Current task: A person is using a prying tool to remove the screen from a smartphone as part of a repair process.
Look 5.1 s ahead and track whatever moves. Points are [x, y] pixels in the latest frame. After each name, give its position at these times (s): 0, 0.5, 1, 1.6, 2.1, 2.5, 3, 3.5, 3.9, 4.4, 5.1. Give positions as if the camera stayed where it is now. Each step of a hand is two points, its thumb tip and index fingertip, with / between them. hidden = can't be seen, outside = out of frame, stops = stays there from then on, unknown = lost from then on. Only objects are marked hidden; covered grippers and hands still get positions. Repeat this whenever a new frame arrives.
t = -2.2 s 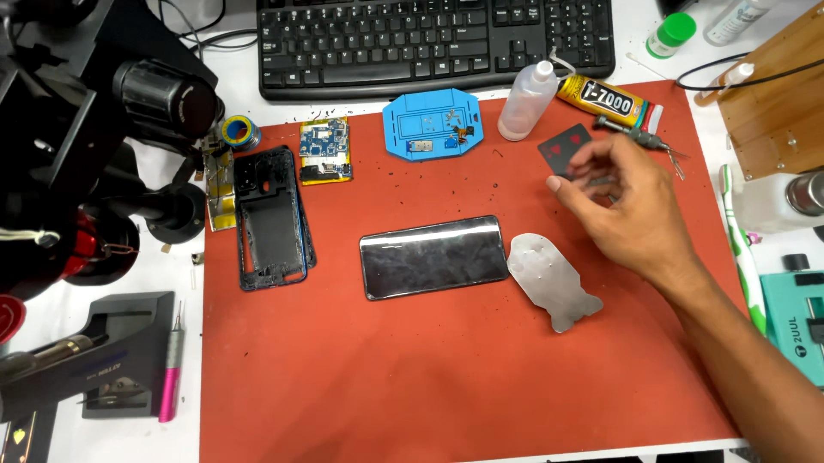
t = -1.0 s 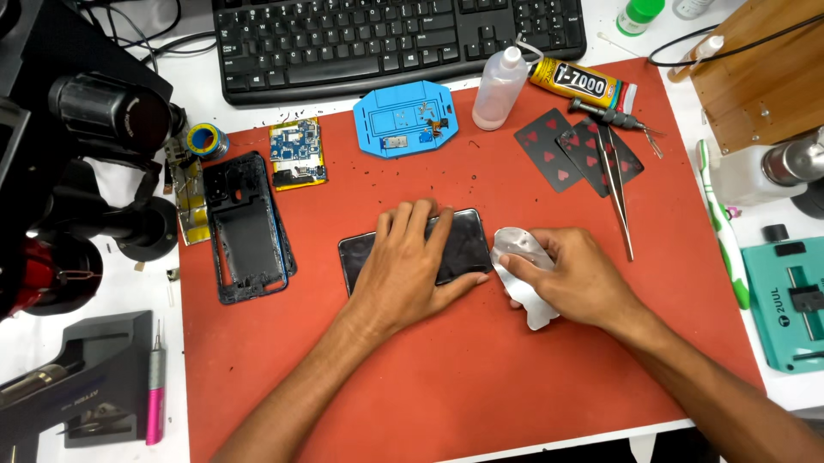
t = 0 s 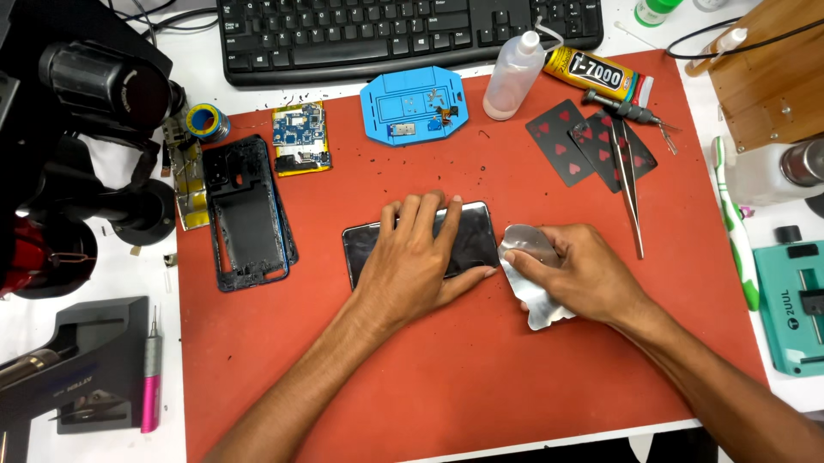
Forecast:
black smartphone with screen: [421, 246] [420, 246] [420, 246] [420, 247] [424, 252] [425, 252] [429, 254] [430, 253] [428, 248] [430, 243] [439, 251]
thin metal prying tool: [534, 275] [536, 275] [536, 272] [542, 272] [543, 282] [545, 289] [553, 293] [554, 293] [548, 291] [549, 277] [541, 264]
left hand: [487, 272]/[458, 205] [487, 269]/[459, 205] [487, 271]/[460, 204] [489, 272]/[463, 201] [494, 281]/[472, 212] [494, 286]/[476, 215] [496, 289]/[480, 217] [500, 290]/[481, 214] [500, 281]/[475, 206] [485, 272]/[465, 193] [500, 251]/[452, 191]
right hand: [520, 254]/[526, 273] [507, 256]/[513, 279] [506, 260]/[514, 279] [505, 261]/[510, 277] [507, 272]/[514, 294] [509, 277]/[510, 299] [509, 285]/[530, 316] [507, 285]/[531, 317] [508, 273]/[523, 309] [522, 252]/[519, 278] [523, 225]/[516, 271]

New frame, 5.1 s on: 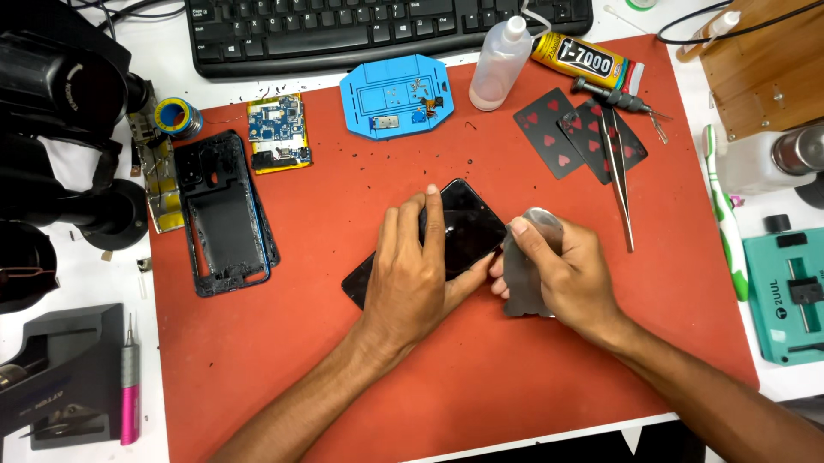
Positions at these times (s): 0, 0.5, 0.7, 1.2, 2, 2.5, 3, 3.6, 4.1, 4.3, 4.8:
black smartphone with screen: [425, 250] [444, 258] [444, 261] [450, 258] [454, 262] [408, 244] [412, 247] [412, 254] stops
left hand: [488, 248]/[437, 187] [485, 267]/[441, 194] [485, 268]/[441, 196] [485, 269]/[440, 194] [484, 276]/[444, 199] [431, 278]/[449, 181] [484, 270]/[458, 188] [495, 279]/[464, 199] [498, 281]/[463, 203] stops
right hand: [511, 222]/[504, 269] [530, 205]/[507, 254] [528, 211]/[507, 255] [515, 204]/[507, 256] [521, 207]/[524, 257] [498, 237]/[499, 279] [500, 234]/[502, 271] [498, 232]/[504, 272] [500, 228]/[503, 271] [500, 227]/[505, 270] [508, 222]/[518, 262]

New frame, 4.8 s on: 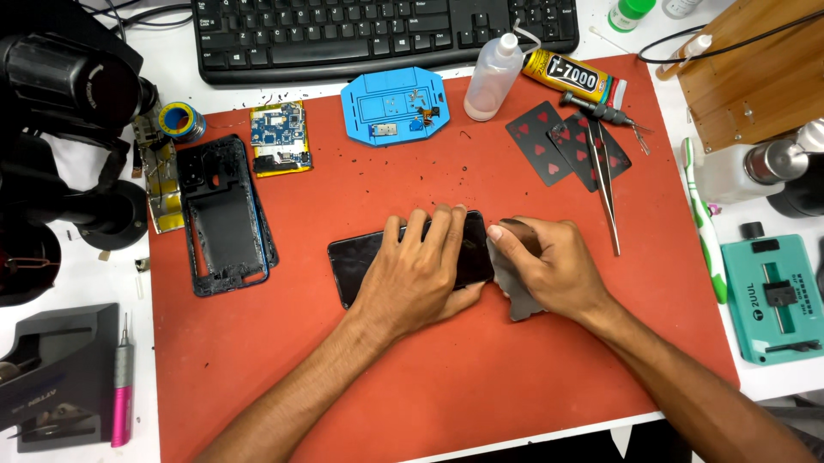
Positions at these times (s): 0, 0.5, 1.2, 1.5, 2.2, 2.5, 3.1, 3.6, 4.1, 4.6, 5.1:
thin metal prying tool: [518, 270] [515, 268] [530, 248] [523, 252] [520, 249] [513, 251] [520, 250] [521, 250] [518, 251] stops
right hand: [500, 226]/[510, 265] [498, 224]/[511, 264] [497, 218]/[507, 251] [487, 226]/[504, 253] [490, 221]/[506, 250] [486, 230]/[507, 258] [492, 223]/[498, 253] [499, 221]/[503, 235] [499, 230]/[517, 248] stops

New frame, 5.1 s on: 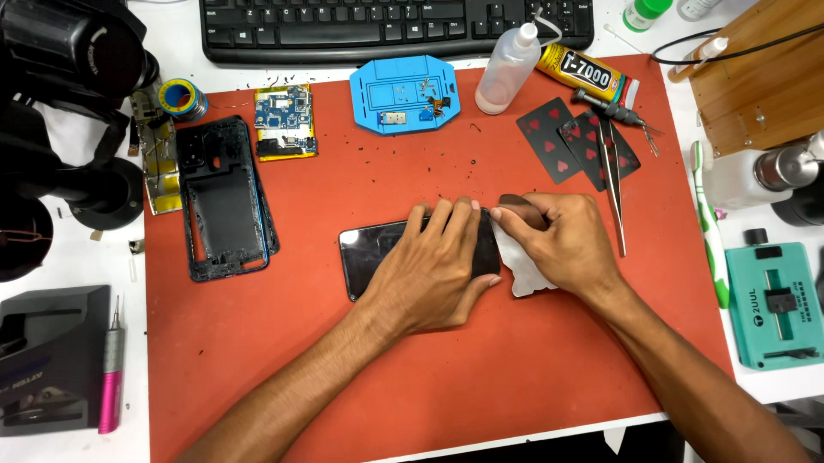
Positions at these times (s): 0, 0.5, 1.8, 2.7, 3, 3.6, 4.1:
translucent plastic squeeze bottle: [507, 71] [507, 71] [507, 71] [531, 97] [543, 121] [558, 158] [579, 170]
left hand: [498, 278]/[475, 208] [498, 279]/[474, 210] [477, 148]/[453, 164] [545, 60]/[563, 50] [542, 86]/[565, 73] [495, 167]/[508, 130] [506, 200]/[517, 188]
right hand: [506, 211]/[526, 240] [502, 206]/[523, 237] [519, 107]/[527, 134] [506, 114]/[534, 56] [524, 141]/[545, 83] [551, 173]/[563, 125] [565, 180]/[562, 158]

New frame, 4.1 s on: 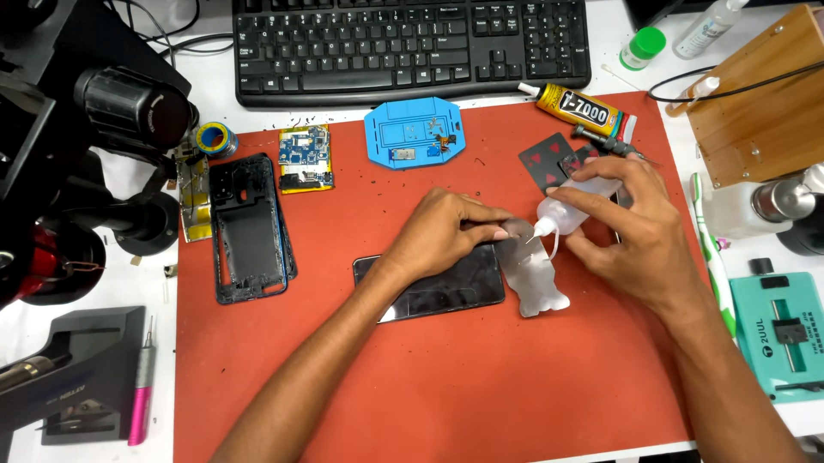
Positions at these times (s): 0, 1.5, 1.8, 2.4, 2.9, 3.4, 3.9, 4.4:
translucent plastic squeeze bottle: [575, 203] [584, 199] [584, 199] [582, 202] [557, 210] [536, 158] [499, 195] [487, 216]
left hand: [507, 231]/[518, 219] [507, 235]/[512, 219] [507, 235]/[511, 220] [506, 230]/[511, 221] [506, 222]/[509, 219] [481, 168]/[488, 167] [510, 213]/[507, 174] [474, 165]/[477, 155]
right hand: [561, 213]/[557, 194] [575, 204]/[559, 191] [572, 205]/[559, 190] [575, 216]/[559, 186] [554, 226]/[552, 183] [521, 182]/[538, 125] [488, 209]/[495, 151] [472, 247]/[486, 179]

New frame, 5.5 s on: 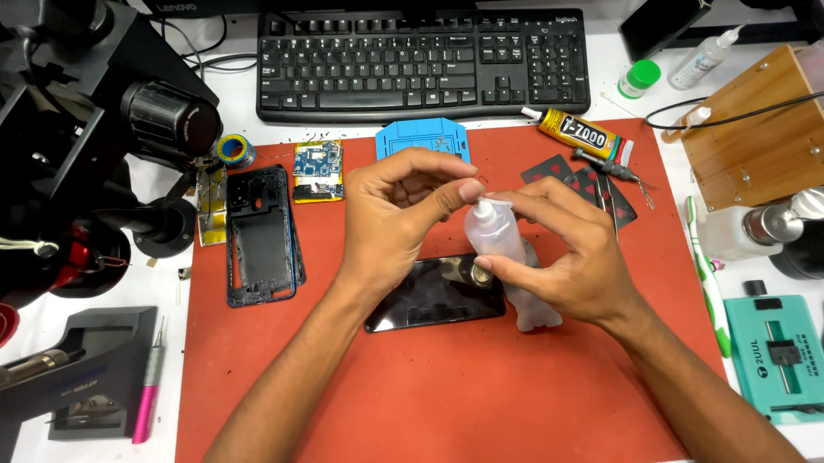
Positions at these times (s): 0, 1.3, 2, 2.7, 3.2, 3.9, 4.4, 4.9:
thin metal prying tool: [529, 291] [529, 291] [529, 291] [526, 290] [522, 276] stops
translucent plastic squeeze bottle: [494, 234] [521, 125] stops
left hand: [481, 187]/[472, 174] [530, 134]/[519, 97] [502, 166]/[491, 166] [493, 328]/[478, 256] [496, 311]/[480, 241] stops
right hand: [479, 260]/[492, 196] [520, 138]/[535, 102] [524, 250]/[531, 243] [506, 275]/[524, 303] [505, 269]/[508, 284] [502, 259]/[502, 275] stops

